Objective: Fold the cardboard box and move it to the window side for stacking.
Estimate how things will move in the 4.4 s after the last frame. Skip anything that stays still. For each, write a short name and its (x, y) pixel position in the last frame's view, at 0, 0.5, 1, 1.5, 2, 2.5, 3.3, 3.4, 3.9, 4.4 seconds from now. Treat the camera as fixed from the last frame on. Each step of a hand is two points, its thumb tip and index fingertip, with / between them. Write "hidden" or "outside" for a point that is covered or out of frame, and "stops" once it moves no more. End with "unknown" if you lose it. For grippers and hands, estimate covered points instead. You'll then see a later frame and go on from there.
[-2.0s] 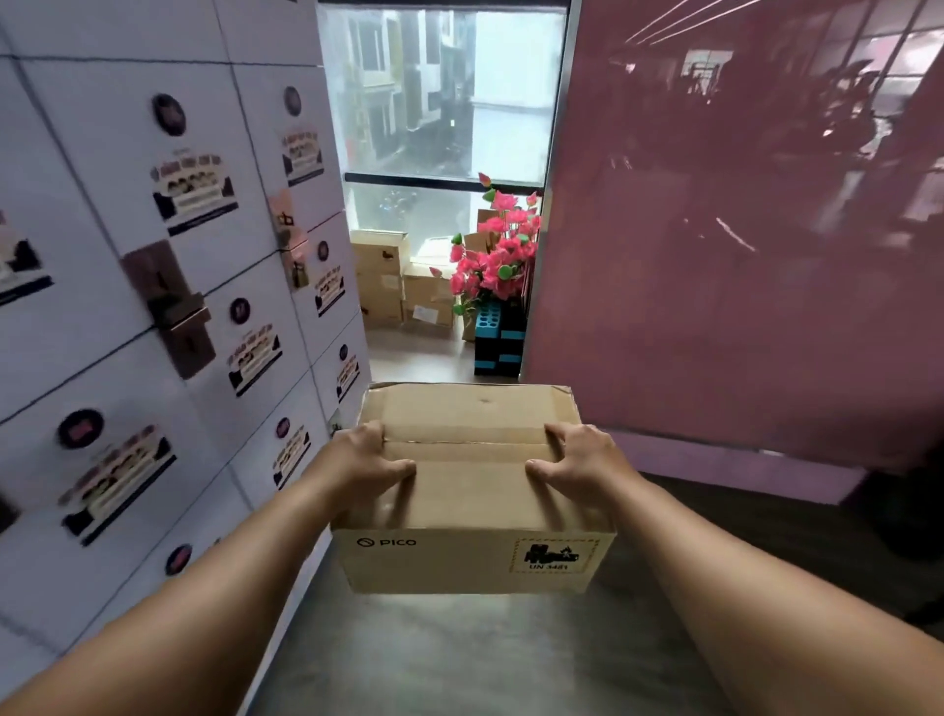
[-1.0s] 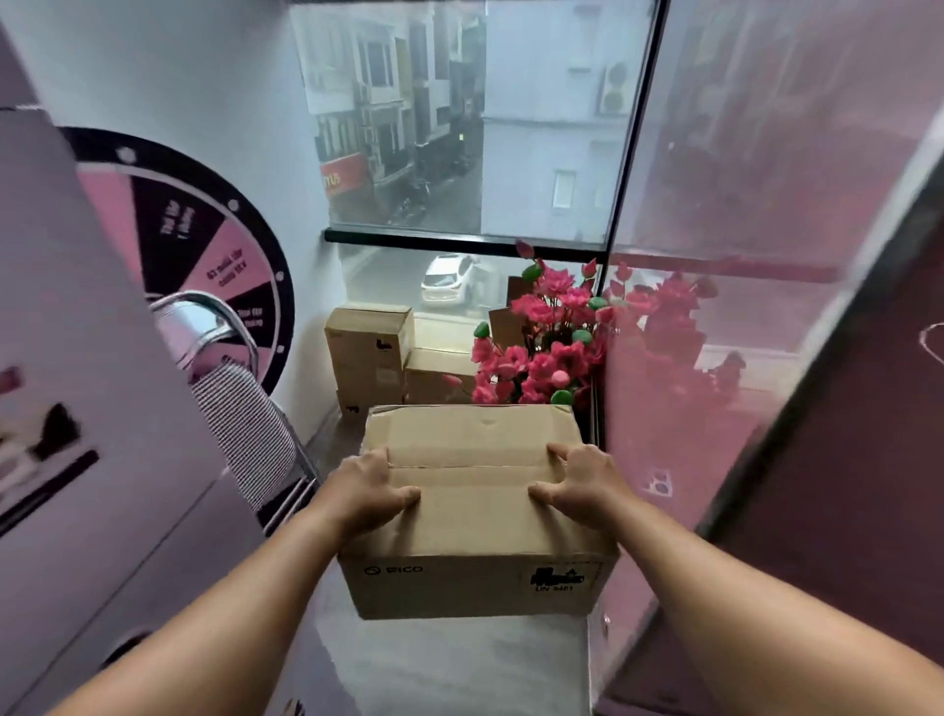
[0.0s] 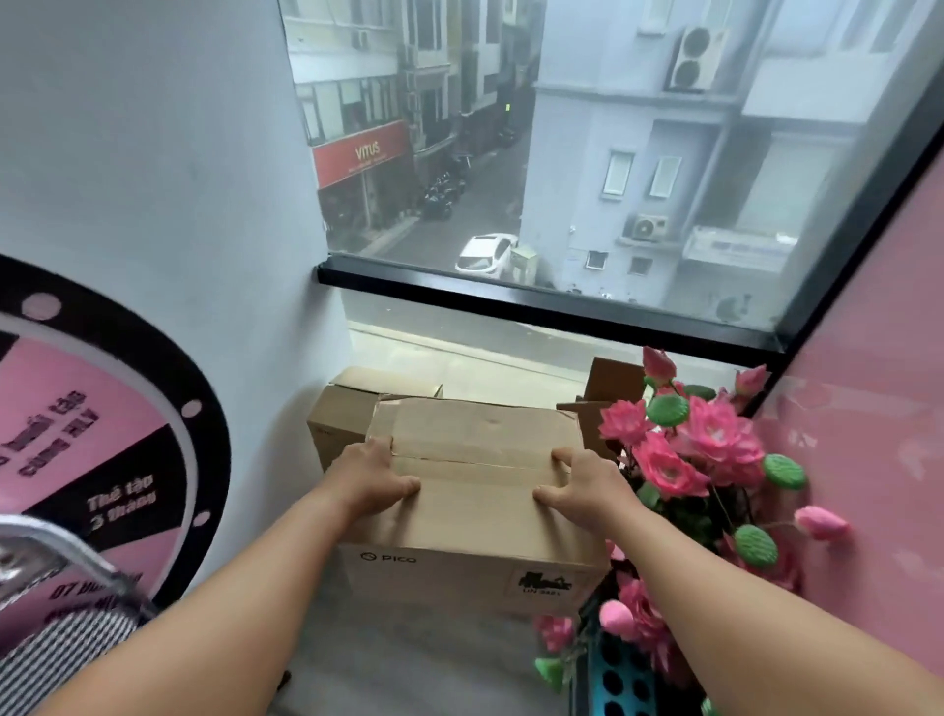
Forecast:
PICO cardboard box with black printed mark: (472, 499) (479, 376) (496, 385) (493, 420) (494, 414) (486, 392) hidden hidden hidden hidden
left hand: (420, 480)/(397, 466) (437, 366)/(428, 351) (450, 386)/(455, 372) (446, 420)/(450, 412) (455, 413)/(449, 407) (528, 355)/(521, 358) outside outside unknown
right hand: (534, 490)/(551, 460) (522, 386)/(539, 378) (526, 406)/(544, 393) (524, 441)/(539, 425) (526, 438)/(542, 428) (574, 383)/(596, 396) outside outside unknown

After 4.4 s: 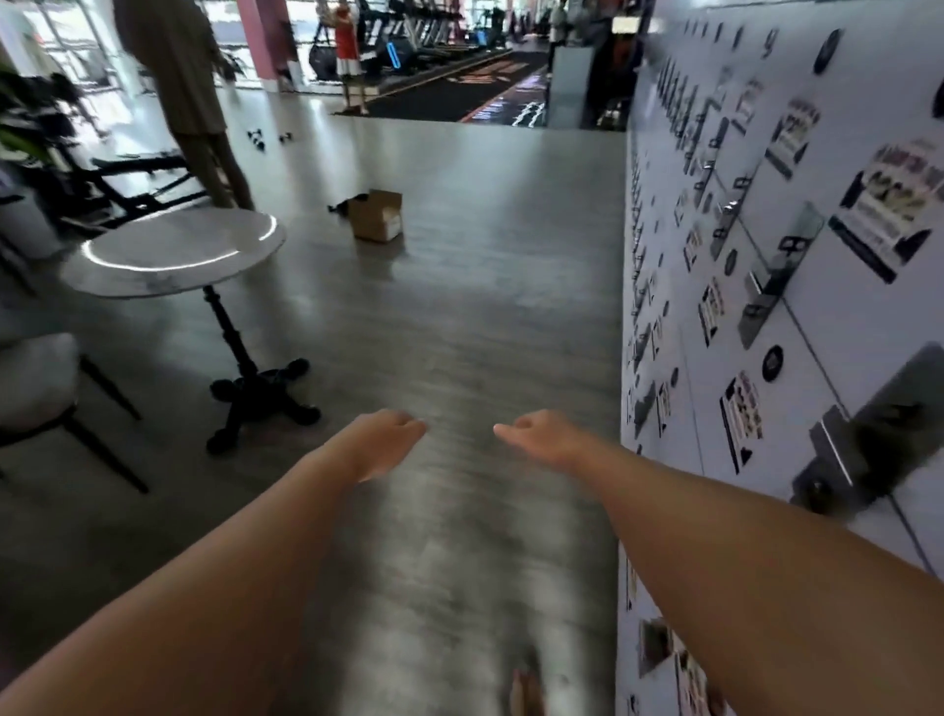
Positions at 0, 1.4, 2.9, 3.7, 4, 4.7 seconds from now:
left hand: (420, 422)/(410, 444) (459, 162)/(456, 175) (419, 119)/(416, 127) (384, 141)/(382, 149) (388, 172)/(388, 177) (382, 221)/(380, 222)
right hand: (496, 427)/(523, 450) (493, 159)/(501, 173) (442, 110)/(446, 117) (398, 133)/(398, 138) (399, 166)/(400, 171) (396, 212)/(391, 211)

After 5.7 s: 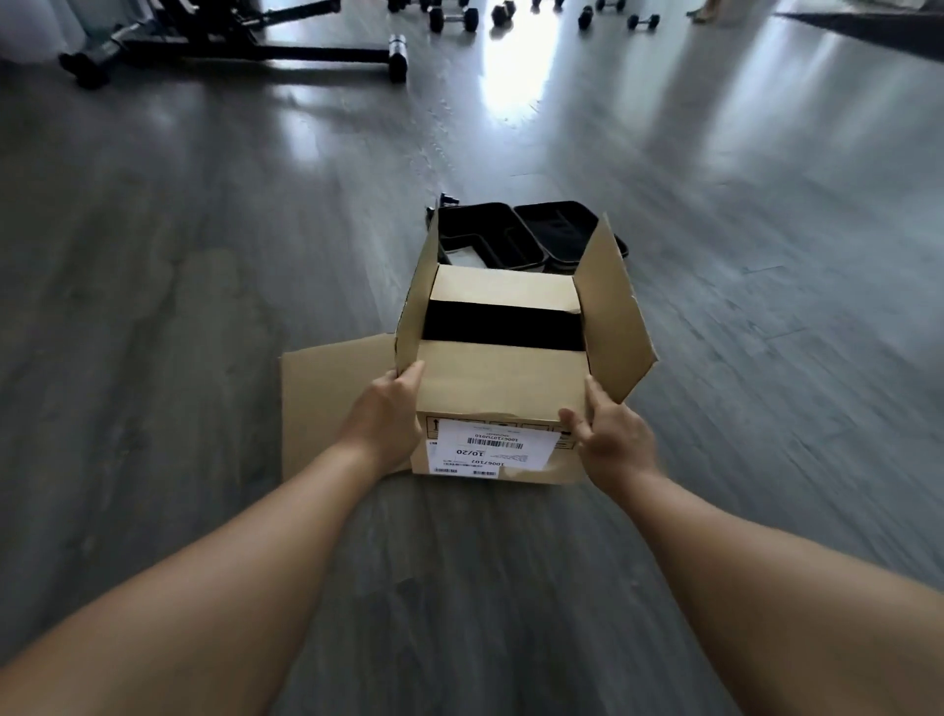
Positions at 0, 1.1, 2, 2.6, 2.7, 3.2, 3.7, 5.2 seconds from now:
cardboard box with handwritten 2/20 and numbers: (501, 366) (540, 359) (539, 372) (538, 382) (537, 377) (554, 384) (566, 372) (579, 349)
left hand: (404, 404)/(424, 359) (487, 412)/(466, 395) (476, 395)/(454, 393) (493, 408)/(485, 383) (515, 423)/(515, 382) (539, 429)/(544, 400) (500, 366)/(501, 359) (442, 395)/(405, 355)
right hand: (570, 409)/(592, 378) (561, 409)/(586, 373) (521, 421)/(555, 385) (518, 421)/(533, 411) (526, 420)/(536, 391) (566, 422)/(607, 388) (566, 410)/(604, 395) (517, 403)/(534, 366)

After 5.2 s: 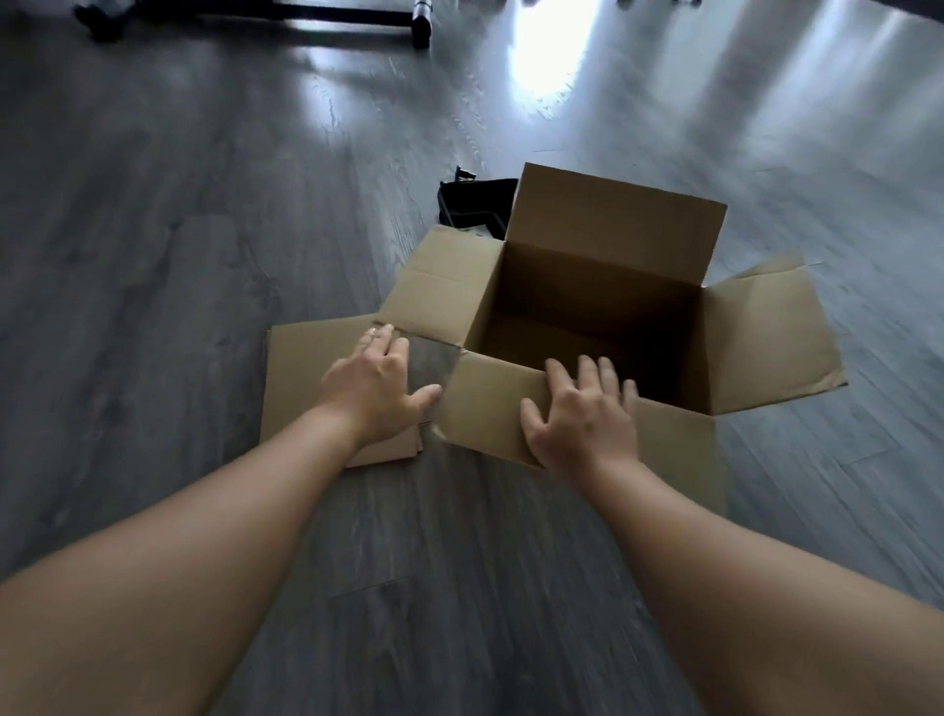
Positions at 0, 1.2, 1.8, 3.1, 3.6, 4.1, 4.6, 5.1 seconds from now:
cardboard box with handwritten 2/20 and numbers: (590, 343) (588, 327) (588, 327) (593, 321) (589, 327) (584, 320) (523, 345) (520, 351)
flat cardboard sheets: (313, 376) (294, 398) (264, 398) (558, 325) (587, 316) (580, 318) (486, 359) (511, 367)
left hand: (432, 386)/(396, 339) (278, 475)/(267, 464) (236, 456)/(233, 442) (510, 407)/(507, 397) (495, 398)/(514, 355) (523, 387)/(505, 349) (405, 386)/(401, 371) (406, 389)/(376, 345)
right hand: (514, 401)/(537, 359) (374, 440)/(399, 430) (349, 436)/(362, 426) (511, 380)/(540, 358) (576, 386)/(540, 357) (585, 390)/(550, 362) (553, 412)/(519, 396) (560, 412)/(570, 433)

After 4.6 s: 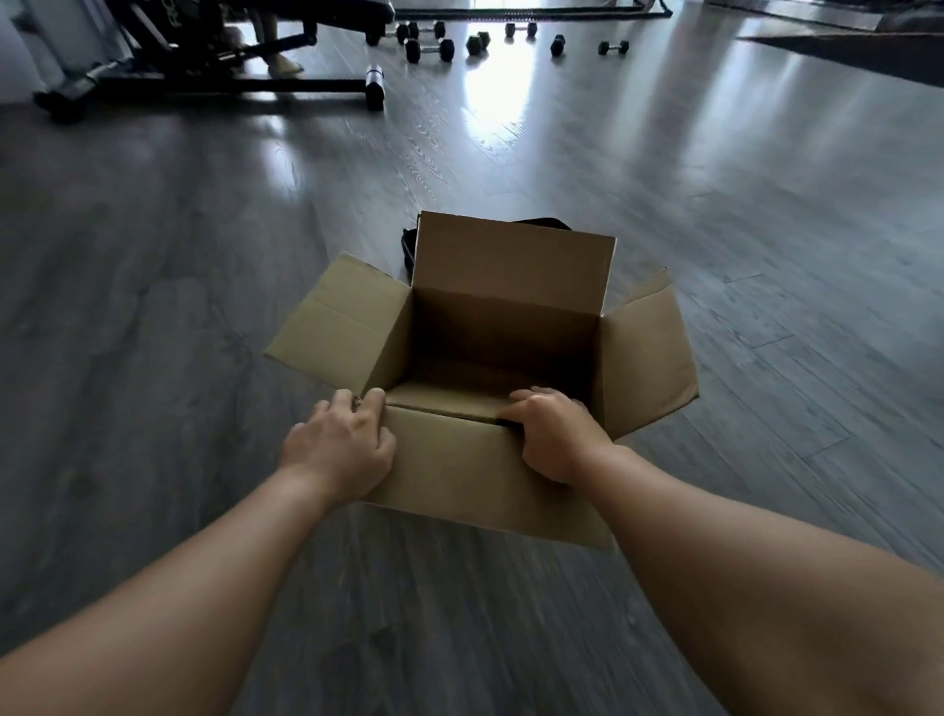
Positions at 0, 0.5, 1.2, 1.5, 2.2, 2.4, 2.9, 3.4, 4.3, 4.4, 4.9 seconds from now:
cardboard box with handwritten 2/20 and numbers: (494, 376) (492, 382) (495, 382) (494, 380) (493, 377) (489, 378) (442, 421) (441, 423) (435, 438) (428, 438) (290, 453)
flat cardboard sheets: (457, 393) (483, 398) hidden hidden hidden hidden hidden hidden hidden hidden hidden
left hand: (382, 427)/(377, 413) (383, 430)/(350, 389) (340, 426)/(384, 400) (333, 431)/(383, 401) (351, 421)/(373, 386) (375, 409)/(372, 379) (338, 444)/(334, 393) (341, 437)/(335, 398) (360, 423)/(332, 376) (350, 426)/(319, 381) (163, 461)/(118, 420)
right hand: (527, 437)/(494, 425) (533, 436)/(545, 456) (578, 459)/(570, 460) (604, 446)/(572, 431) (585, 398)/(614, 375) (574, 409)/(570, 396) (520, 403)/(542, 372) (520, 370)/(552, 312) (496, 411)/(522, 371) (483, 411)/(508, 372) (331, 397)/(351, 357)

